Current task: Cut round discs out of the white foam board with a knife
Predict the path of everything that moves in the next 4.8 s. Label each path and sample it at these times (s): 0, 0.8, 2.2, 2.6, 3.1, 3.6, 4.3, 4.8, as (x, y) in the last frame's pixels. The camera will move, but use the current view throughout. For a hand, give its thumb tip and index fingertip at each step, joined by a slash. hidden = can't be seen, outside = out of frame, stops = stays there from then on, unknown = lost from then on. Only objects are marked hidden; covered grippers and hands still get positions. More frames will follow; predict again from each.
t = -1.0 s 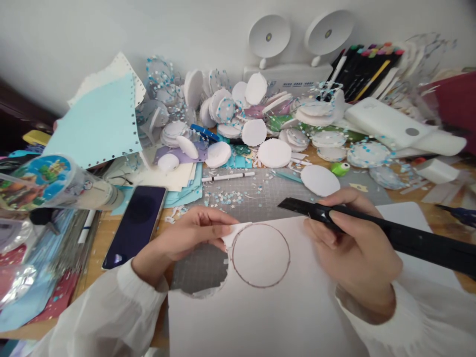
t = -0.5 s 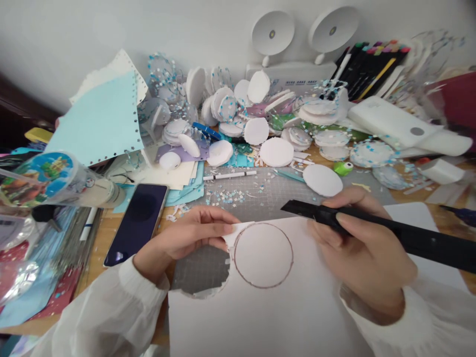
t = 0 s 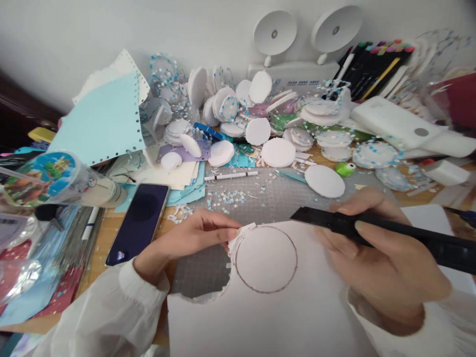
black utility knife: (390, 235) (379, 216) (344, 246) (340, 224) (328, 225) (325, 219) (325, 245) (325, 250)
left hand: (241, 235)/(248, 238) (247, 251)/(240, 239) (231, 225)/(235, 230) (227, 222)/(228, 226) (225, 223)/(228, 227) (224, 222)/(230, 227) (224, 223)/(229, 227) (220, 228)/(227, 229)
right hand: (346, 215)/(346, 218) (292, 196)/(297, 186) (267, 217)/(278, 204) (271, 220)/(273, 211) (265, 228)/(262, 215) (265, 228)/(262, 217) (261, 237)/(263, 231) (262, 242)/(266, 237)

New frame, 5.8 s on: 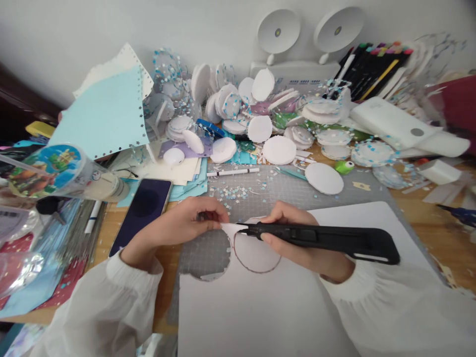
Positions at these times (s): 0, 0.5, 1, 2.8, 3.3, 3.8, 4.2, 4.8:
black utility knife: (320, 237) (314, 235) (313, 227) (330, 220) (463, 258) (386, 246) (363, 239) (352, 236)
white foam board with drawn circle: (292, 282) (290, 282) (291, 282) (313, 338) (319, 311) (293, 293) (288, 293) (287, 294)
left hand: (223, 224)/(226, 226) (223, 226)/(226, 227) (222, 230)/(224, 231) (167, 340)/(172, 306) (268, 250)/(238, 257) (253, 254)/(256, 249) (245, 255)/(250, 253) (242, 251)/(228, 259)
right hand: (261, 236)/(268, 233) (263, 235)/(271, 234) (266, 227)/(270, 224) (289, 212)/(291, 211) (366, 218)/(367, 202) (304, 224)/(305, 205) (310, 232)/(308, 213) (283, 229)/(269, 223)

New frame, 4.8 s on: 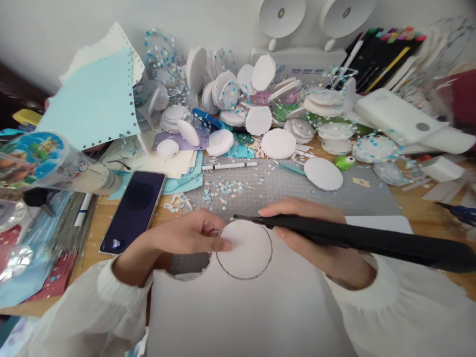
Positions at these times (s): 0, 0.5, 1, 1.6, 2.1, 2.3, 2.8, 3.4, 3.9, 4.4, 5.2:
black utility knife: (350, 235) (340, 223) (358, 238) (357, 243) (361, 241) (362, 242) (368, 247) (369, 252) (376, 260) (381, 250) (356, 226)
white foam board with drawn circle: (280, 290) (279, 290) (280, 292) (279, 292) (280, 291) (279, 291) (279, 292) (278, 292) (278, 292) (278, 291) (281, 272)
left hand: (235, 247)/(221, 255) (235, 246)/(222, 254) (235, 245)/(223, 253) (235, 245)/(224, 254) (235, 244)/(224, 254) (235, 244)/(222, 253) (235, 244)/(224, 253) (235, 244)/(223, 253) (235, 244)/(226, 253) (235, 244)/(228, 251) (234, 224)/(227, 232)
right hand: (278, 225)/(263, 219) (275, 220)/(261, 215) (287, 225)/(272, 224) (283, 229)/(268, 228) (285, 229)/(271, 229) (286, 228)/(272, 231) (289, 230)/(276, 229) (289, 231)/(277, 230) (294, 234)/(279, 230) (298, 232)/(286, 230) (284, 210)/(276, 205)

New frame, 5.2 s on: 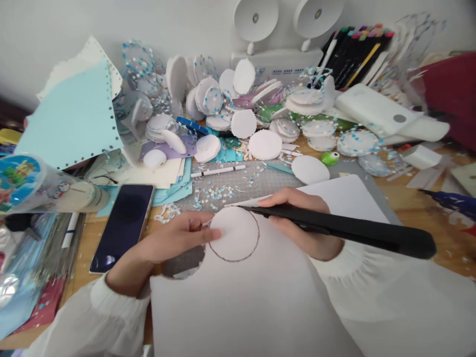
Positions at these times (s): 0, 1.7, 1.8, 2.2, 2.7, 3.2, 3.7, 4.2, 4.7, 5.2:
black utility knife: (338, 226) (353, 231) (353, 230) (351, 227) (347, 219) (344, 240) (353, 236) (345, 258) (365, 268) (370, 276)
right hand: (271, 214)/(262, 210) (285, 221)/(276, 221) (284, 221)/(275, 219) (284, 221)/(276, 218) (285, 221)/(279, 219) (276, 228)/(271, 223) (282, 229)/(278, 227) (272, 240)/(281, 238) (277, 239)/(286, 244) unknown

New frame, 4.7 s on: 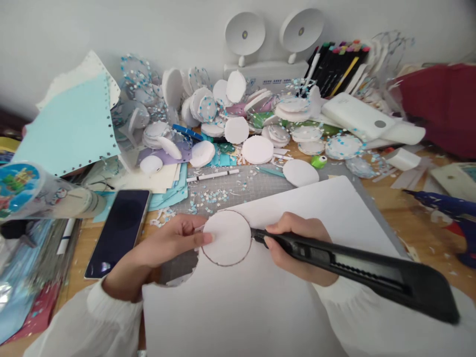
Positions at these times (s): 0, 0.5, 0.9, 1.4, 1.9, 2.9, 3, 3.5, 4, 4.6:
black utility knife: (346, 264) (349, 271) (352, 278) (326, 294) (327, 295) (345, 292) (346, 290) (343, 291) (327, 297) (312, 299)

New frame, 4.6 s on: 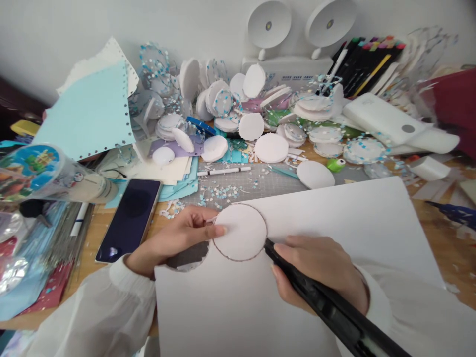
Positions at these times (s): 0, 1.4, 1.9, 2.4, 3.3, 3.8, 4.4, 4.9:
black utility knife: (327, 304) hidden (341, 307) (353, 303) (375, 240) (375, 242) (376, 242) (393, 252)
white foam board with drawn circle: (292, 275) (288, 277) (287, 277) (288, 276) (282, 280) (280, 282) (281, 283) (284, 292)
left hand: (228, 228)/(221, 240) (228, 229)/(219, 242) (229, 229)/(217, 241) (227, 230)/(218, 241) (214, 253)/(221, 245) (218, 243)/(208, 255) (217, 248)/(205, 258) (218, 245)/(209, 260)

